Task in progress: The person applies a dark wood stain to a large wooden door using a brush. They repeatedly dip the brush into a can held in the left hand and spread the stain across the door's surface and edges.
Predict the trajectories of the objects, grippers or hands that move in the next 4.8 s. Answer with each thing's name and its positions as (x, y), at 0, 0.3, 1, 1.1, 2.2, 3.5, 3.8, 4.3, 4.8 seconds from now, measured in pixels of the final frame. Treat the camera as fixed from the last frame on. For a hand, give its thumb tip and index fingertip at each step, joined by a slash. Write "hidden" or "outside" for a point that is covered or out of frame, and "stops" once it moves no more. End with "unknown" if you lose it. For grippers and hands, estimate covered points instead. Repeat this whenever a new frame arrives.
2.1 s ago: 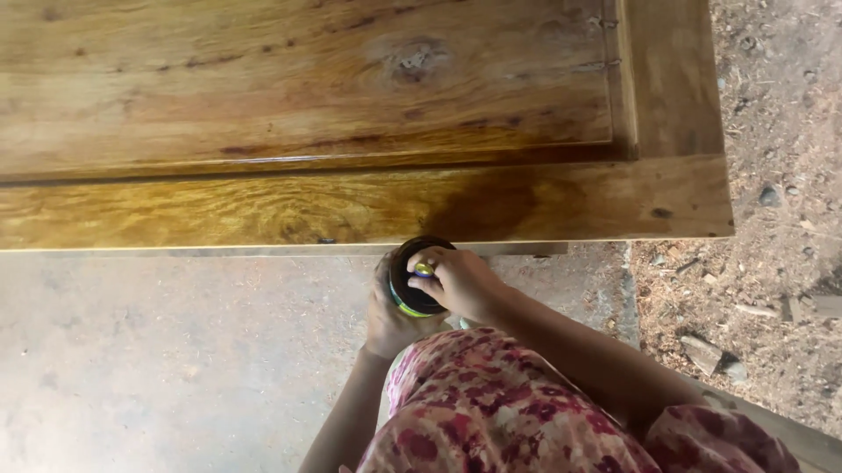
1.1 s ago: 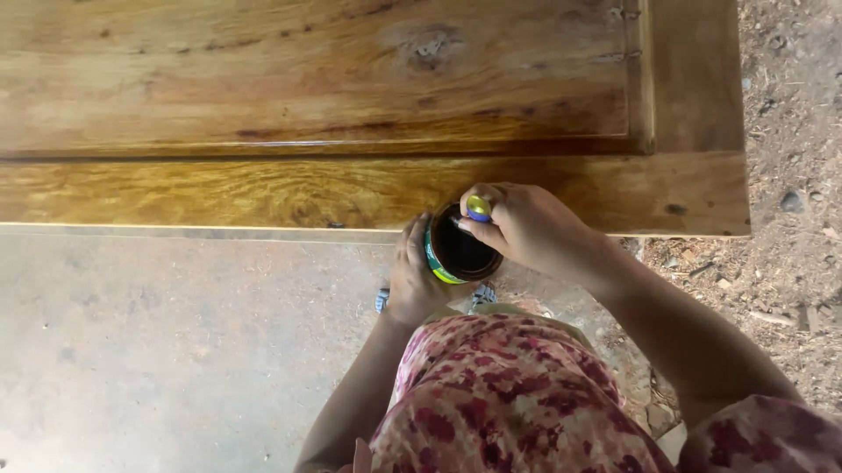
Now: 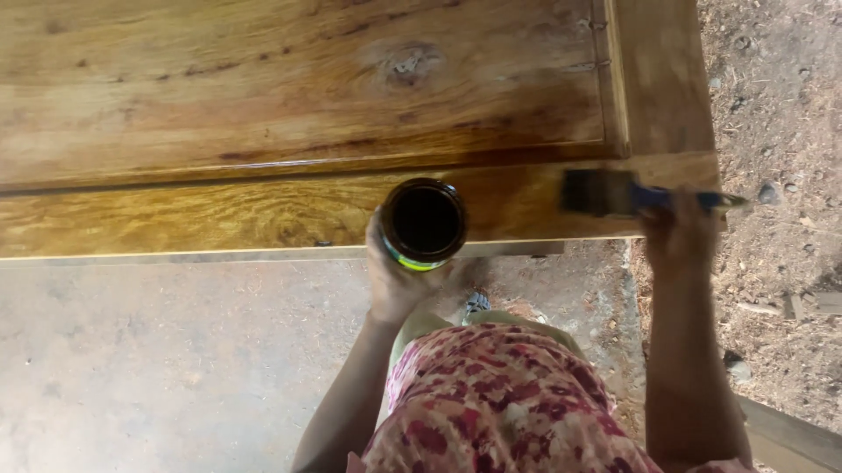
open can of wood stain: (422, 226) (382, 250) (345, 261) (342, 263) (352, 271) (344, 282) (348, 277) (333, 279) (336, 288)
paintbrush with blue and yellow handle: (645, 197) (728, 188) (664, 177) (736, 175) (631, 214) (725, 235) (534, 245) (745, 222) (500, 193)
left hand: (456, 259)/(374, 217) (418, 279)/(345, 234) (383, 282)/(313, 250) (382, 284)/(311, 250) (389, 294)/(318, 258) (380, 306)/(313, 268) (368, 299)/(329, 265) (372, 302)/(303, 268) (374, 307)/(304, 279)
right hand: (680, 182)/(677, 177) (738, 175)/(732, 176) (684, 157)/(682, 160) (753, 161)/(757, 163) (623, 217)/(626, 216) (718, 224)/(700, 230) (533, 247)/(539, 245) (734, 206)/(732, 208) (497, 190)/(500, 190)

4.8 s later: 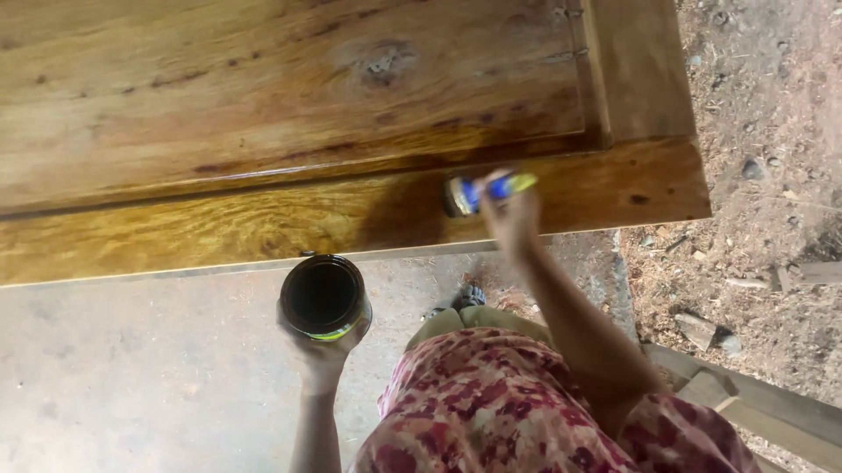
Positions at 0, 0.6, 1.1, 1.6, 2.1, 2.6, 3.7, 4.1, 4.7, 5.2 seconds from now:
open can of wood stain: (325, 298) (303, 334) (259, 340) (237, 332) (228, 341) (213, 352) (206, 359) (210, 358) (213, 363) (219, 349)
paintbrush with blue and yellow handle: (487, 191) (677, 167) (420, 189) (492, 133) (359, 144) (506, 129) (332, 153) (339, 155) (345, 172) (435, 159)
left hand: (365, 315)/(291, 291) (345, 349)/(267, 330) (297, 360)/(218, 336) (272, 359)/(198, 327) (263, 366)/(189, 336) (251, 373)/(176, 349) (243, 379)/(167, 358) (247, 377)/(172, 358) (248, 383)/(176, 364) (252, 373)/(181, 344)
right hand: (483, 187)/(487, 187) (678, 156)/(695, 155) (410, 184)/(416, 185) (479, 138)/(479, 131) (358, 147)/(360, 141) (494, 131)/(500, 124) (324, 162)/(332, 154) (334, 158)/(339, 152) (342, 174)/(342, 171) (437, 157)/(435, 154)

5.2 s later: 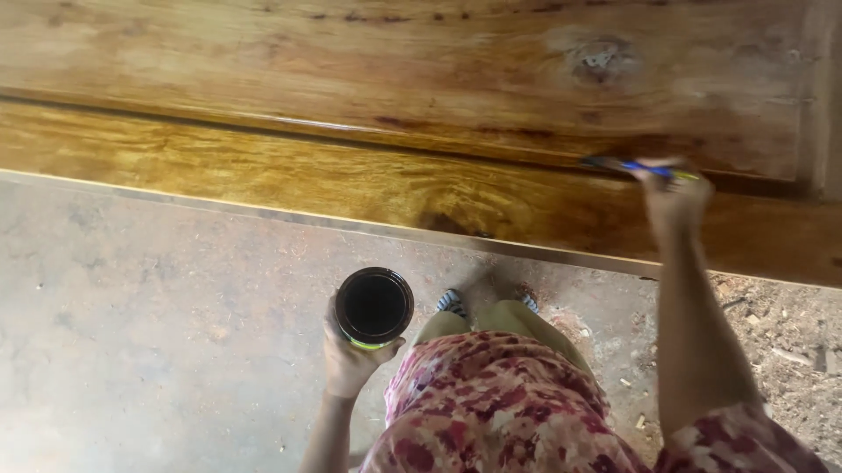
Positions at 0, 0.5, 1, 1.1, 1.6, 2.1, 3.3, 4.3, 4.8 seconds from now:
open can of wood stain: (374, 307) (375, 314) (362, 318) (364, 315) (384, 297) (459, 295) (491, 357) (671, 338) (780, 358)
paintbrush with blue and yellow handle: (634, 167) (536, 149) (566, 143) (563, 137) (583, 158) (742, 178) outside outside outside
left hand: (404, 341)/(336, 294) (406, 347)/(334, 302) (396, 345)/(326, 308) (398, 343)/(327, 306) (414, 330)/(346, 284) (485, 330)/(421, 278) (523, 382)/(464, 342) (694, 378)/(641, 316) (807, 389)/(756, 336)
right hand: (637, 165)/(638, 162) (537, 152)/(542, 149) (559, 143)/(572, 142) (551, 143)/(564, 141) (585, 162)/(588, 154) (758, 181)/(760, 176) outside outside outside

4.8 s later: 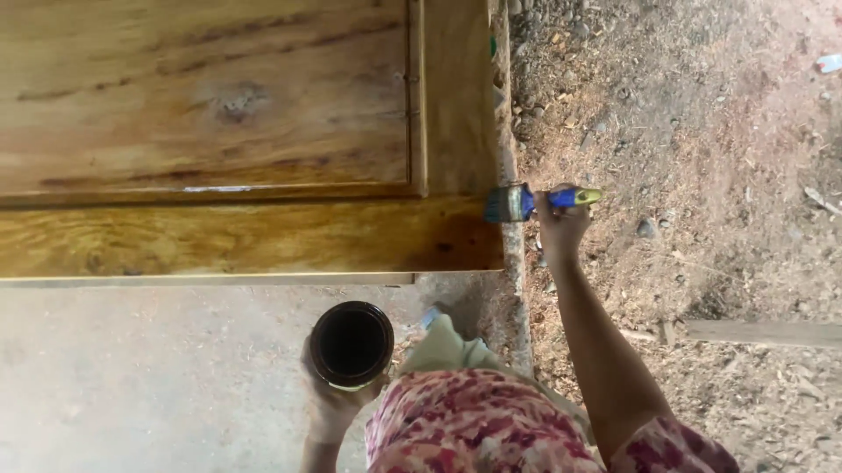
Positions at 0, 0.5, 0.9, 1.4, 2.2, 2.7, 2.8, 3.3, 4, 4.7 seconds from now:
open can of wood stain: (351, 346) (372, 296) (383, 290) (429, 303) (455, 311) (429, 300) (431, 296) (454, 269) (447, 280) (449, 239)
paintbrush with blue and yellow handle: (539, 201) (539, 210) (552, 198) (533, 240) (540, 191) (513, 228) (512, 208) (490, 206) (456, 270) (451, 206)
left hand: (387, 371)/(319, 329) (404, 329)/(337, 276) (418, 318)/(351, 270) (471, 326)/(391, 298) (497, 325)/(417, 324) (477, 304)/(396, 306) (478, 303)/(397, 307) (493, 281)/(419, 274) (487, 286)/(407, 291) (483, 254)/(407, 253)
right hand: (545, 190)/(550, 191) (543, 202)/(548, 203) (558, 190)/(564, 188) (539, 221)/(542, 219) (536, 184)/(540, 183) (510, 218)/(513, 217) (508, 208)/(511, 208) (489, 195)/(486, 200) (456, 284)/(448, 266) (458, 214)/(458, 194)

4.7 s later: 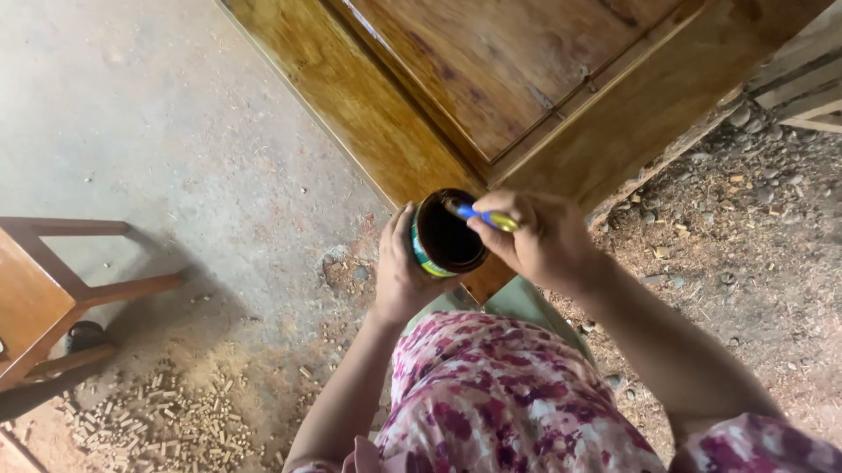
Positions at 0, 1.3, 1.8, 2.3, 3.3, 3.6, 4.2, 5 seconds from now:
open can of wood stain: (450, 234) (436, 216) (396, 235) (383, 229) (426, 214) (434, 209) (447, 204) (436, 222)
paintbrush with blue and yellow handle: (474, 214) (600, 178) (668, 114) (518, 211) (613, 136) (693, 66) (721, 44) (725, 82)
left hand: (463, 273)/(407, 209) (466, 249)/(392, 198) (437, 256)/(357, 230) (432, 238)/(352, 223) (470, 224)/(387, 218) (477, 221)/(395, 213) (488, 216)/(411, 210) (479, 236)/(397, 224)
right hand: (471, 226)/(489, 212) (613, 159)/(622, 163) (677, 99)/(698, 93) (517, 219)/(521, 211) (624, 139)/(622, 143) (696, 56)/(706, 59) (722, 34)/(732, 34) (719, 92)/(724, 103)

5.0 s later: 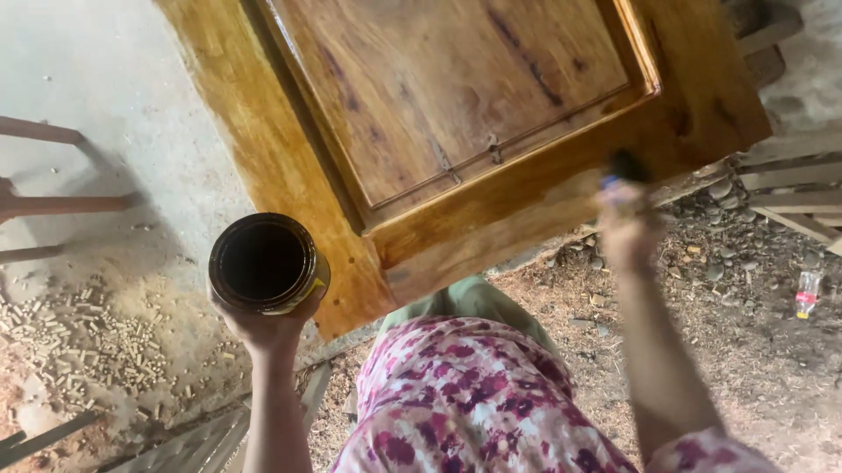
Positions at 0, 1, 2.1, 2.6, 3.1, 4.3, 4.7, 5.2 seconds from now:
open can of wood stain: (267, 264) (276, 255) (217, 299) (205, 308) (196, 323) (211, 306) (205, 322) (224, 343)
paintbrush with blue and yellow handle: (624, 188) (717, 162) (548, 230) (372, 269) (386, 256) (397, 318) (391, 190) (399, 187)
left hand: (316, 284)/(218, 261) (321, 279)/(225, 247) (270, 315)/(165, 300) (257, 330)/(149, 311) (249, 343)/(146, 328) (259, 329)/(161, 303) (223, 348)/(167, 317) (247, 360)/(190, 348)
right hand: (616, 195)/(616, 209) (710, 159)/(707, 171) (537, 229)/(539, 240) (379, 281)/(379, 287) (385, 267)/(385, 266) (390, 320)/(401, 324) (384, 171)/(396, 151) (392, 180)/(404, 174)

